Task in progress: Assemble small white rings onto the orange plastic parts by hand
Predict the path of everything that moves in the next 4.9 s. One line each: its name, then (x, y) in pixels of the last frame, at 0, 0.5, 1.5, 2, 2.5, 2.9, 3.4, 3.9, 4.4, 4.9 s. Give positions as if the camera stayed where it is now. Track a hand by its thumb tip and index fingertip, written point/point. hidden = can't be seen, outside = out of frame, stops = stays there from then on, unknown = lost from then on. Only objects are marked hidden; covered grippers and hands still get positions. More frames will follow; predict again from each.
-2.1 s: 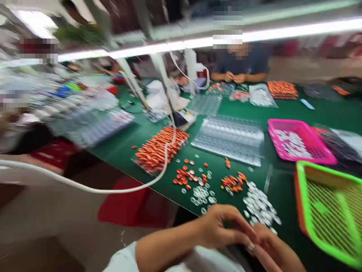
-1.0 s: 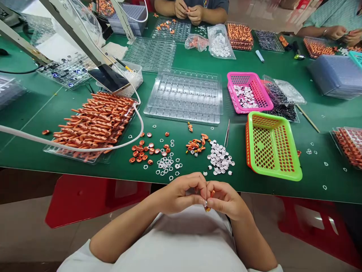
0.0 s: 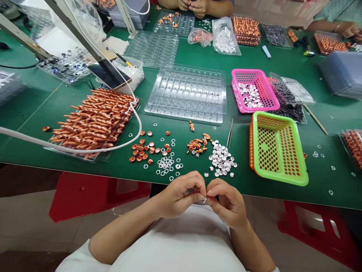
orange plastic earbud-shaped part with yellow tab: (207, 201) (206, 201) (206, 202) (207, 206) (207, 205) (206, 203) (205, 199) (204, 199) (207, 193) (212, 196)
small white ring: (204, 200) (203, 201) (203, 202) (205, 206) (205, 204) (204, 201) (203, 197) (202, 195) (195, 186) (175, 166)
left hand: (204, 196)/(205, 200) (204, 196)/(204, 200) (203, 197)/(202, 203) (204, 201)/(204, 205) (200, 198)/(204, 205) (197, 197)/(202, 204) (200, 193)/(201, 197) (198, 191)/(201, 196) (192, 182)/(194, 187) (174, 164)/(171, 167)
right hand: (208, 201)/(209, 198) (210, 201)/(206, 201) (210, 204)/(207, 206) (209, 205)/(208, 207) (207, 204)/(207, 207) (209, 202)/(208, 204) (209, 200)/(208, 198) (205, 196)/(205, 197) (212, 191)/(211, 194) (216, 194)/(215, 198)

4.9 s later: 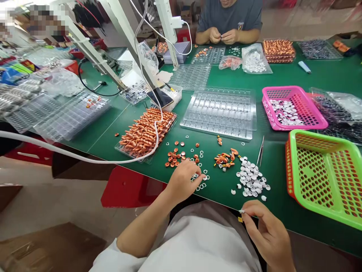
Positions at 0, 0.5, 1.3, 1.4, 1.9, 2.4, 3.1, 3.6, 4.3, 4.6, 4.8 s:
orange plastic earbud-shaped part with yellow tab: (242, 216) (247, 221) (246, 217) (237, 217) (241, 214) (244, 209) (243, 209) (242, 209) (240, 208) (243, 205) (243, 206)
round orange cap: hidden (193, 161) (219, 181) (230, 188) (238, 196) (241, 202) (239, 201) (238, 204) (237, 198) (237, 201) (237, 203)
left hand: (203, 174)/(200, 177) (191, 160)/(194, 160) (218, 180)/(217, 180) (229, 188)/(230, 188) (238, 201)/(242, 193) (238, 204)/(245, 200) (237, 203)/(246, 200) (236, 202)/(247, 203) (237, 203)/(242, 200) (239, 202)/(240, 199) (240, 203)/(238, 201)
right hand: (246, 215)/(245, 219) (250, 218)/(250, 223) (250, 216)/(250, 218) (243, 220)/(243, 222) (245, 217)/(245, 218) (248, 205)/(249, 212) (243, 203)/(246, 211) (241, 201)/(245, 206) (239, 201)/(242, 205) (243, 205)/(243, 198) (243, 207)/(244, 200)

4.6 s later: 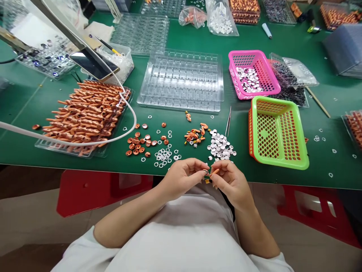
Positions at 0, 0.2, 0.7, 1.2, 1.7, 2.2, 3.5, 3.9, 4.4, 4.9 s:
orange plastic earbud-shaped part with yellow tab: (212, 175) (213, 176) (213, 179) (214, 183) (212, 182) (214, 179) (207, 171) (207, 172) (210, 172) (212, 173)
round orange cap: (206, 173) (207, 174) (208, 176) (208, 177) (207, 178) (208, 170) (213, 168) (213, 169) (217, 171) hidden
left hand: (208, 173)/(209, 170) (209, 174)/(208, 172) (209, 176)/(210, 175) (209, 177)/(211, 176) (204, 179)/(208, 177) (200, 173)/(204, 168) (207, 175)/(210, 170) (207, 177)/(209, 172) (213, 176)/(213, 169) (211, 172)/(211, 168)
right hand: (213, 175)/(213, 168) (213, 177)/(213, 170) (214, 179)/(213, 174) (218, 180)/(214, 179) (218, 178)/(214, 176) (219, 177)/(217, 175) (214, 175)/(212, 165) (212, 177)/(211, 169) (217, 177)/(219, 172) (219, 180)/(218, 178)

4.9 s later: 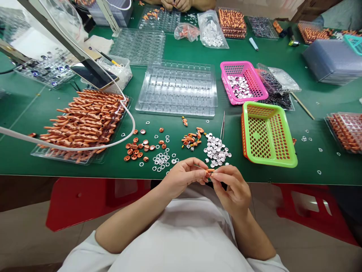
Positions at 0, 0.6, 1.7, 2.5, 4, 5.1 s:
orange plastic earbud-shaped part with yellow tab: (209, 173) (210, 171) (211, 163) (211, 170) stops
left hand: (208, 172)/(207, 169) (210, 166)/(209, 167) (209, 163)/(207, 163) (211, 172)/(212, 170) (211, 171)/(214, 167) (207, 172)/(214, 165)
right hand: (215, 180)/(214, 177) (208, 186)/(210, 185) (208, 172)/(209, 170) (215, 176)/(215, 171) (215, 177)/(215, 175) (215, 174)/(211, 168)

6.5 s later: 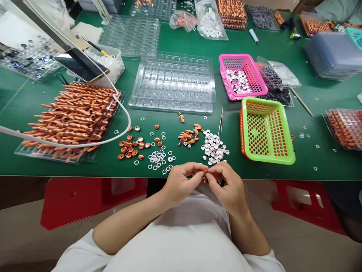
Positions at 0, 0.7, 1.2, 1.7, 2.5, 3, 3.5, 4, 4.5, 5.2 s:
orange plastic earbud-shaped part with yellow tab: (205, 175) (205, 174) (205, 174) (206, 176) (207, 174) (208, 177) (206, 171) (203, 169) (209, 168) (213, 165)
left hand: (204, 173)/(208, 170) (204, 172)/(210, 170) (207, 171)/(211, 169) (207, 172)/(209, 170) (207, 173)/(210, 171) (211, 174)/(213, 174) (209, 171)/(207, 171) (206, 169)/(206, 168) (211, 164)/(211, 161) (211, 164)/(213, 160)
right hand: (210, 174)/(209, 175) (210, 173)/(209, 176) (210, 173)/(209, 176) (210, 175)/(211, 177) (210, 173)/(212, 176) (209, 173)/(213, 173) (212, 174)/(212, 174) (212, 176)/(212, 178) (210, 177)/(213, 171) (215, 172)/(215, 168)

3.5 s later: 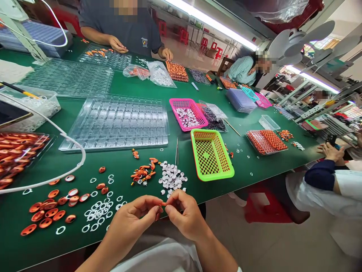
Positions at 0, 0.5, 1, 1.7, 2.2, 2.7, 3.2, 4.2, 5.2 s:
orange plastic earbud-shaped part with yellow tab: (161, 207) (157, 207) (163, 203) (167, 198) (167, 198) (166, 202) (166, 210) (166, 215) (163, 213)
left hand: (162, 206)/(163, 207) (160, 205)/(161, 204) (163, 198)/(165, 194) (165, 198)/(168, 193) (164, 200)/(169, 194) (162, 208)/(168, 202) (165, 215)/(165, 208) (160, 218)/(167, 215) (157, 217)/(165, 213)
right hand: (167, 209)/(168, 208) (168, 211)/(168, 212) (165, 212)/(167, 205) (170, 206)/(168, 201) (169, 204)/(167, 200) (169, 209)/(167, 203) (169, 213)/(168, 206) (169, 219)/(168, 210) (167, 220)/(164, 211)

